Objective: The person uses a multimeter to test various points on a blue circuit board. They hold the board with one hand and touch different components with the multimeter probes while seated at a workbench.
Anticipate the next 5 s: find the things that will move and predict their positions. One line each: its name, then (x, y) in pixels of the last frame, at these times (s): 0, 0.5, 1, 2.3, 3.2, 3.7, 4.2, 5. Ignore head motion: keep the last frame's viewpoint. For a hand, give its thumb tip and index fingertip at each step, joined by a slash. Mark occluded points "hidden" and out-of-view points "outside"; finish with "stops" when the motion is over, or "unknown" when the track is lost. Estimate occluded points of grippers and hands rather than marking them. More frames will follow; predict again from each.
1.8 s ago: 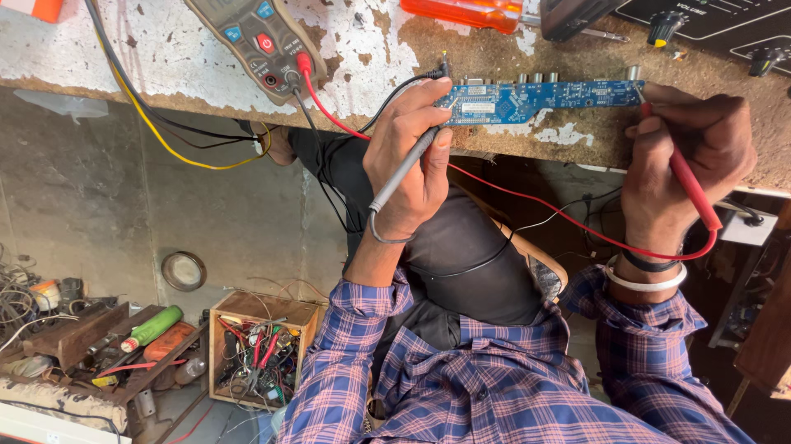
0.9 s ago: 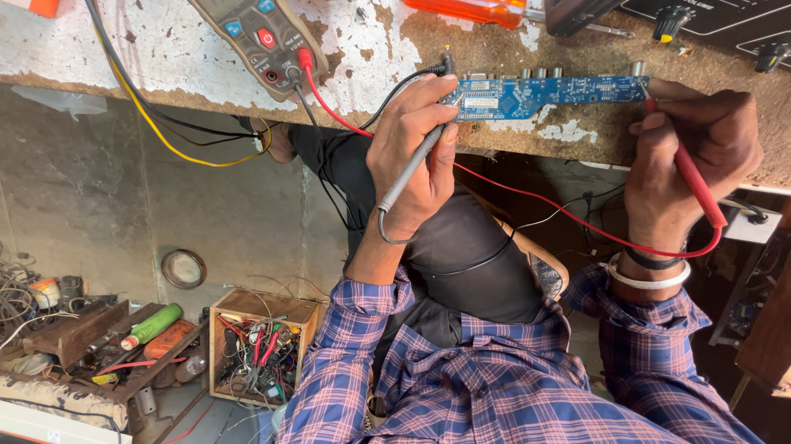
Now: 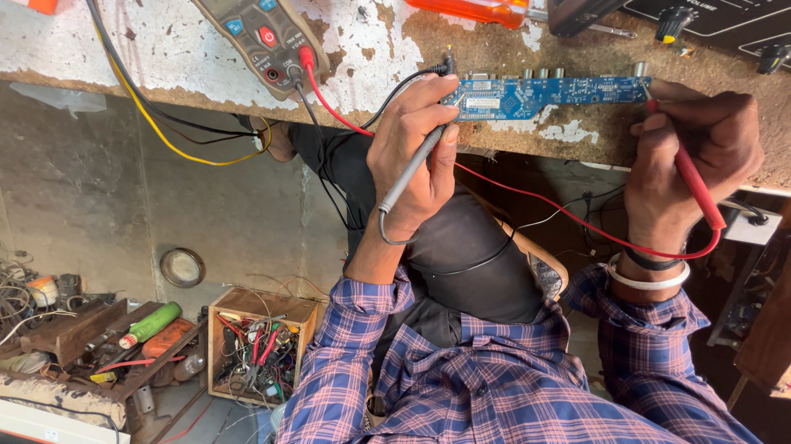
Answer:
red multimeter probe: (687, 166) (693, 173) (670, 165) (633, 184) (632, 181) (629, 184) (619, 181) (634, 180)
right hand: (669, 110)/(671, 113) (666, 116)/(674, 116) (622, 128)/(635, 117) (611, 130)/(617, 139) (612, 135)/(621, 135) (596, 134)/(615, 132) (590, 135)/(608, 139) (606, 133)/(622, 129)

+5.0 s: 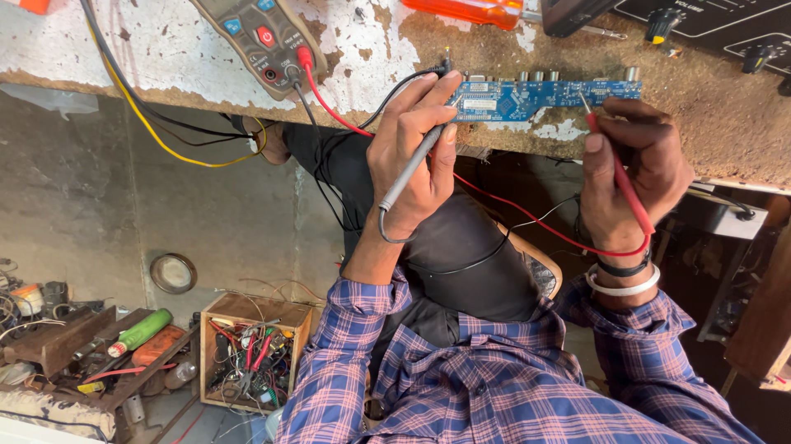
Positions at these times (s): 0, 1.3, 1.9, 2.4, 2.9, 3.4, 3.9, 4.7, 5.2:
red multimeter probe: (620, 175) (592, 181) (649, 159) (636, 160) (633, 156) (629, 157) (636, 156) (658, 140) (645, 139)
right hand: (592, 130)/(608, 126) (541, 149)/(580, 134) (647, 145)/(628, 97) (603, 115)/(618, 104) (599, 112)/(617, 97) (588, 119)/(610, 107) (594, 127)/(600, 118) (624, 98)/(624, 96) (611, 96)/(615, 100)

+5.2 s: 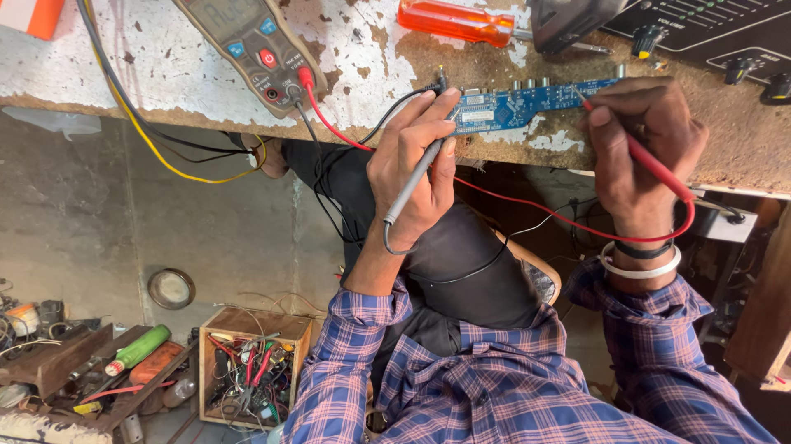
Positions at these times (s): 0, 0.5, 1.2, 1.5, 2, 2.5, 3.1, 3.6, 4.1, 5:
red multimeter probe: (637, 149) (624, 162) (670, 151) (676, 152) (694, 151) (707, 103) (694, 113) (694, 109) (690, 108) (698, 112)
right hand: (602, 109)/(606, 111) (583, 116)/(590, 117) (640, 106)/(635, 109) (641, 108)/(634, 116) (665, 95)/(665, 92) (656, 97)/(647, 93) (622, 100)/(621, 97) (628, 93)/(623, 95) (620, 93)/(617, 95) (619, 94)/(616, 97)

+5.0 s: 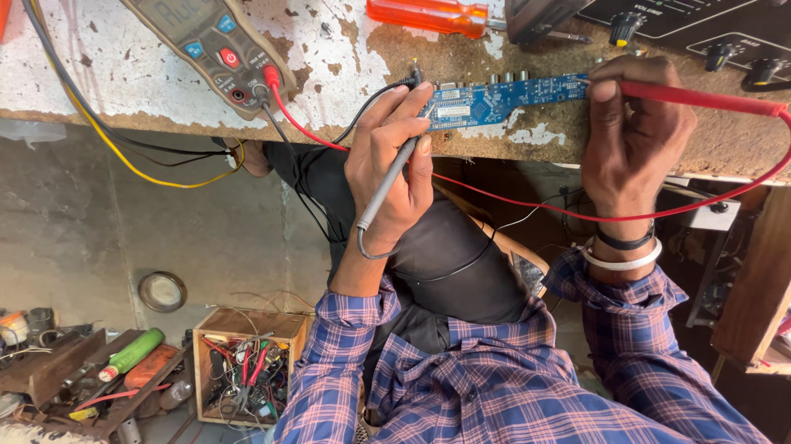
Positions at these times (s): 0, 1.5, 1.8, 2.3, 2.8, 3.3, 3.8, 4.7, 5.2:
blue circuit board: (519, 96) (514, 95) (518, 89) (506, 93) (482, 84) (499, 82) (508, 104) stops
red multimeter probe: (684, 96) (686, 115) (588, 181) (562, 160) (553, 127) (546, 137) (569, 187) (556, 168) (523, 177)
grey multimeter probe: (389, 179) (393, 177) (400, 167) (401, 174) (350, 197) (343, 198) (383, 190) (388, 182) (387, 181)
left hand: (429, 131)/(418, 123) (428, 129)/(418, 119) (431, 125)/(422, 115) (429, 126)/(419, 115) (374, 144)/(372, 121) (368, 154)/(366, 130) (414, 137)/(396, 123) (422, 147)/(414, 128) (426, 145)/(417, 130)
right hand: (602, 80)/(601, 83) (625, 106)/(623, 94) (533, 163)/(535, 138) (510, 128)/(512, 100) (519, 82)/(542, 91) (510, 86)/(530, 92) (534, 149)/(550, 124) (503, 143)/(515, 135) (471, 165)/(482, 153)

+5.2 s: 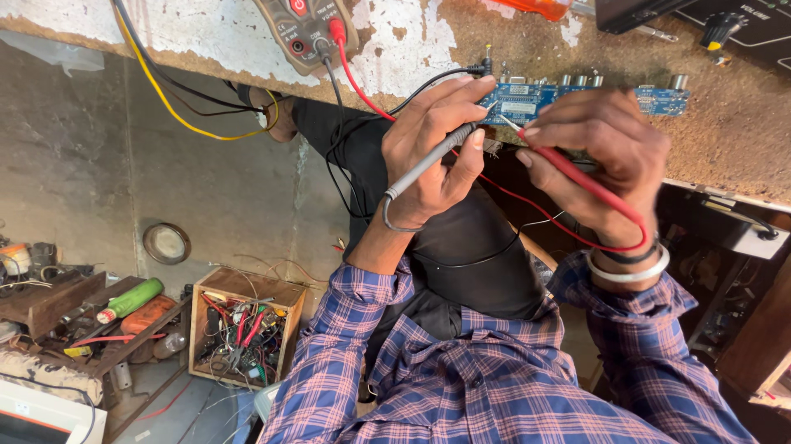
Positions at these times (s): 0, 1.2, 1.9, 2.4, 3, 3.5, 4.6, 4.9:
right hand: (521, 154)/(537, 143) (515, 152)/(531, 144) (516, 151)/(531, 142) (519, 147)/(538, 136) (519, 141)/(533, 130) (524, 145)/(541, 130) (520, 138)/(536, 132) (520, 139)/(535, 130)

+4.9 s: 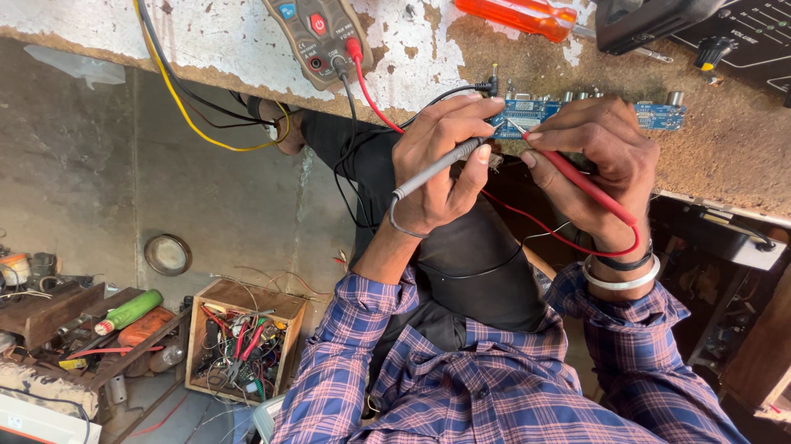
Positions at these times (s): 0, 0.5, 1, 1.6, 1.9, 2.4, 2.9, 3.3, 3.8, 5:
red multimeter probe: (577, 179) (577, 179) (576, 179) (575, 181) (586, 180) (583, 182) (594, 187) (582, 183) stops
right hand: (522, 154)/(537, 146) (523, 157)/(538, 149) (528, 162)/(542, 150) (524, 159)/(538, 147) (528, 154)/(543, 144) (525, 156)/(540, 146) (528, 162)/(547, 156) (516, 170)/(534, 156) (517, 161)/(535, 152) (521, 161)/(537, 150)

